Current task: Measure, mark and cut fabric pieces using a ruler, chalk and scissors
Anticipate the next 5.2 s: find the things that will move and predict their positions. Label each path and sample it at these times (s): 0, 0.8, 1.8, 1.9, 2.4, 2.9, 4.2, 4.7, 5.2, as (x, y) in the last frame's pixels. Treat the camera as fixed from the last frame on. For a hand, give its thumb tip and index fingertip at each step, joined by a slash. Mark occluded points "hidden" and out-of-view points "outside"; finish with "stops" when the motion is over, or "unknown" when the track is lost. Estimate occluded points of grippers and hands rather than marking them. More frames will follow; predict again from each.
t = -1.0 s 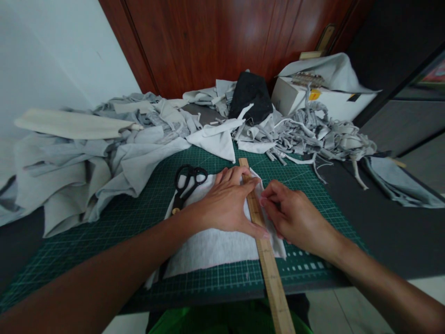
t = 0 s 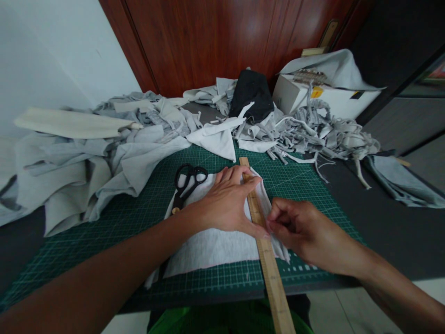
pink tailor's chalk: (269, 225) (273, 239) (277, 223) (270, 219) (286, 246) (293, 249) (272, 227) (269, 212) (268, 207)
right hand: (270, 227)/(275, 234) (275, 245)/(281, 253) (276, 219)/(279, 225) (270, 219)/(273, 223) (289, 247)/(286, 251) (295, 255)/(290, 250) (276, 231)/(269, 233) (272, 218)/(269, 223) (269, 206)/(267, 214)

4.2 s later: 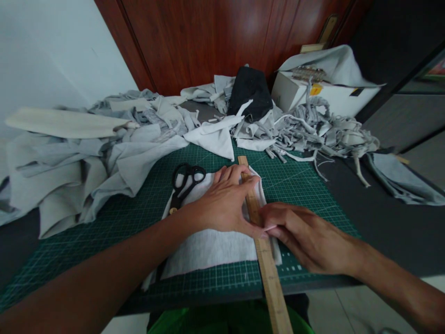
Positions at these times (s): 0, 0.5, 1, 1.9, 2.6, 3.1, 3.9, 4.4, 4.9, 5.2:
wooden ruler: (264, 248) (263, 248) (263, 248) (263, 249) (264, 251) (264, 253) (260, 251) (274, 245) (302, 243) (310, 220)
black scissors: (175, 208) (175, 208) (175, 208) (175, 208) (175, 208) (175, 208) (175, 208) (172, 211) (172, 185) (180, 179)
light gray rectangular fabric piece: (215, 232) (215, 232) (215, 232) (215, 232) (215, 232) (215, 232) (215, 232) (213, 226) (199, 215) (188, 211)
pink tailor's chalk: (270, 227) (267, 212) (267, 207) (263, 198) (267, 229) (274, 255) (250, 179) hidden hidden hidden
left hand: (267, 243)/(263, 184) (266, 240)/(264, 185) (266, 242)/(262, 183) (265, 241)/(261, 182) (259, 235)/(260, 182) (261, 239)/(260, 181) (220, 220)/(223, 195) (177, 216)/(187, 185) (168, 204)/(185, 173) (171, 198)/(195, 172)
right hand: (274, 231)/(267, 233) (270, 217)/(267, 223) (267, 206)/(265, 214) (263, 202)/(260, 200) (269, 231)/(271, 242) (280, 271)/(284, 281) (242, 178)/(254, 183) (249, 189)/(256, 187) (261, 183)/(262, 182) (261, 179)/(261, 180)

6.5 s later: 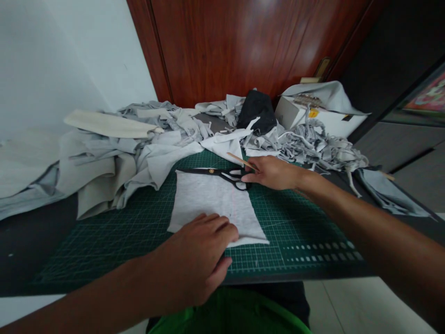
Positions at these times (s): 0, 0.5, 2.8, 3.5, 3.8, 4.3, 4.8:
wooden ruler: (296, 184) (289, 184) (290, 206) (293, 208) (284, 228) (319, 240) (296, 219)
black scissors: (218, 173) (218, 173) (206, 193) (196, 220) (193, 227) (206, 222) (205, 220)
light gray rectangular fabric piece: (214, 204) (217, 206) (224, 210) stops
left hand: (226, 258)/(231, 255) (245, 238)/(237, 221) (216, 177)/(219, 188) (199, 205)/(194, 203) (203, 205)/(208, 189) (219, 197)/(227, 180) (226, 202)/(240, 192)
right hand: (242, 178)/(248, 177) (237, 184)/(243, 176) (232, 230)/(220, 178) (230, 238)/(225, 176) (232, 261)/(247, 231) (281, 252)/(277, 247) (265, 221)/(261, 219)

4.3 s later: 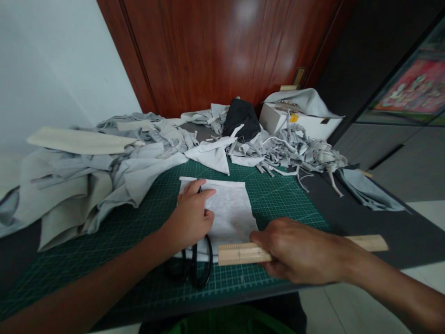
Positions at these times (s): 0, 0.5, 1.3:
wooden ruler: (305, 249) (280, 229) (277, 262)
left hand: (205, 211)/(214, 192) (212, 216)/(226, 203) (234, 195)/(237, 180)
right hand: (268, 265)/(265, 261) (250, 234)/(246, 231) (245, 275)/(244, 274)

